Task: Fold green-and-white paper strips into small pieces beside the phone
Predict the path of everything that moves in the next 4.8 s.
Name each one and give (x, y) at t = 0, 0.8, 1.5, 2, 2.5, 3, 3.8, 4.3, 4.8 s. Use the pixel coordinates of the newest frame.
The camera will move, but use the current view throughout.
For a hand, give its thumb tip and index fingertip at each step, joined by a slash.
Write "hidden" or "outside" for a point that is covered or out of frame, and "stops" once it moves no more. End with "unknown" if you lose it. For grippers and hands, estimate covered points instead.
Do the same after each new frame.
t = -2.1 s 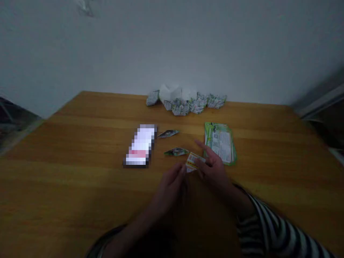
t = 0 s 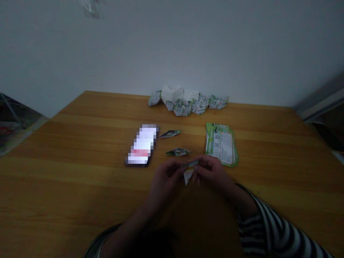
green-and-white folded paper: (189, 171) (192, 178) (191, 180) (188, 170) (192, 165) (191, 164) (191, 164) (186, 159) (187, 158)
left hand: (188, 168)/(187, 169) (189, 166)/(194, 174) (190, 172)/(194, 177) (184, 166)/(185, 154) (190, 174)/(193, 168) (184, 167)/(189, 162) (182, 165)/(185, 158) (183, 163)/(166, 140) (186, 162)/(187, 152)
right hand: (192, 167)/(190, 166) (197, 172)/(194, 172) (191, 167)/(186, 162) (188, 176)/(187, 167) (194, 164)/(188, 161) (190, 169)/(184, 160) (185, 168)/(182, 161) (187, 165)/(184, 157) (189, 164)/(185, 155)

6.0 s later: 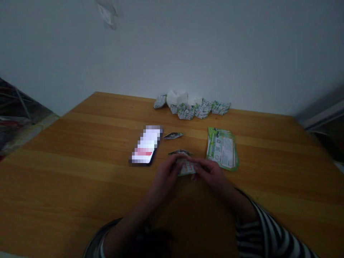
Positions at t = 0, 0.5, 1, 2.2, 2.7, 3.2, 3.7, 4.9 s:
green-and-white folded paper: (187, 167) (189, 164) (189, 164) (187, 163) (193, 169) (193, 173) (187, 171) (190, 166)
left hand: (184, 163)/(186, 155) (188, 166)/(188, 156) (188, 166)/(189, 156) (188, 168)/(187, 157) (187, 173)/(193, 168) (194, 173)/(202, 168) (185, 175)/(193, 168) (192, 168)/(191, 155)
right hand: (193, 167)/(187, 158) (194, 170)/(189, 157) (193, 171)/(190, 160) (195, 169)/(192, 161) (197, 167)/(197, 169) (197, 162)/(197, 164) (189, 179)/(185, 160) (193, 168)/(195, 160)

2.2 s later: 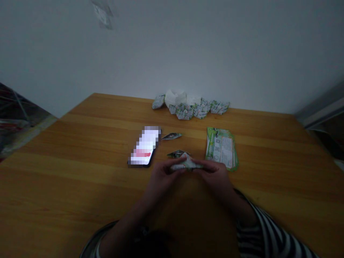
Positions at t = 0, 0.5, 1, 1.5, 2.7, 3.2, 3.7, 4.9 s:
green-and-white folded paper: (187, 163) (192, 170) (193, 174) (186, 172) (190, 167) (191, 172) (189, 172) (193, 170)
left hand: (187, 169)/(187, 157) (186, 174)/(192, 169) (193, 174)/(201, 169) (184, 176)/(193, 169) (191, 169)/(191, 156) (190, 167)/(192, 157) (189, 168)/(189, 155) (190, 174)/(194, 164)
right hand: (194, 170)/(191, 161) (197, 168)/(196, 169) (196, 163)/(197, 164) (189, 180)/(184, 161) (193, 169)/(194, 161) (200, 171)/(189, 165) (198, 171)/(186, 165) (198, 164)/(192, 162)

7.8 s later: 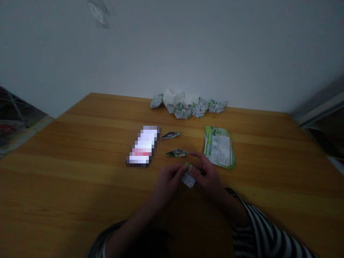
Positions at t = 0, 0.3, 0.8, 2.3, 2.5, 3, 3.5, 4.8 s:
green-and-white folded paper: (189, 176) (191, 177) (186, 167) (190, 162) (189, 164) (185, 170) (190, 167) (185, 167)
left hand: (189, 168)/(189, 177) (189, 168)/(184, 156) (187, 166)/(191, 174) (187, 163)/(187, 162) (188, 164)/(183, 154) (189, 166)/(186, 174) (189, 171)/(193, 162) (188, 165)/(189, 163)
right hand: (189, 167)/(190, 156) (190, 168)/(192, 155) (188, 181)/(185, 158) (194, 162)/(198, 161) (193, 163)/(200, 155) (189, 168)/(191, 161) (192, 163)/(191, 159) (191, 166)/(191, 169)

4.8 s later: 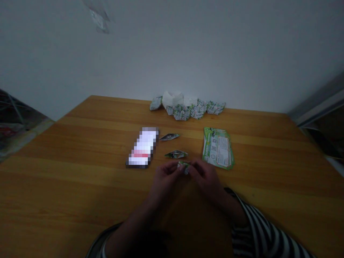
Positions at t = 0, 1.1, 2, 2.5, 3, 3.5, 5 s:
green-and-white folded paper: (184, 168) (186, 167) (188, 165) (188, 167) (186, 171) (184, 171) (188, 174)
left hand: (187, 166)/(188, 164) (184, 165)/(186, 168) (186, 165)/(188, 163) (181, 164)/(185, 161) (182, 168)/(186, 161) (185, 180)/(186, 164) (181, 174)/(187, 175)
right hand: (190, 167)/(190, 170) (184, 169)/(185, 181) (191, 167)/(190, 164) (196, 164)/(196, 164) (191, 171)/(184, 167) (189, 176)/(185, 169) (192, 173)/(189, 169)

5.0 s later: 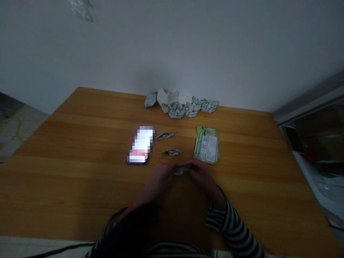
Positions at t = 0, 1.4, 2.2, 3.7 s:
green-and-white folded paper: (181, 170) (186, 166) (188, 165) (190, 163)
left hand: (175, 169)/(180, 170) (186, 170)/(190, 162) (187, 169)/(191, 165) (189, 164)/(191, 164)
right hand: (185, 169)/(182, 166) (190, 162)/(188, 162) (190, 160)/(186, 162) (190, 168)/(184, 157)

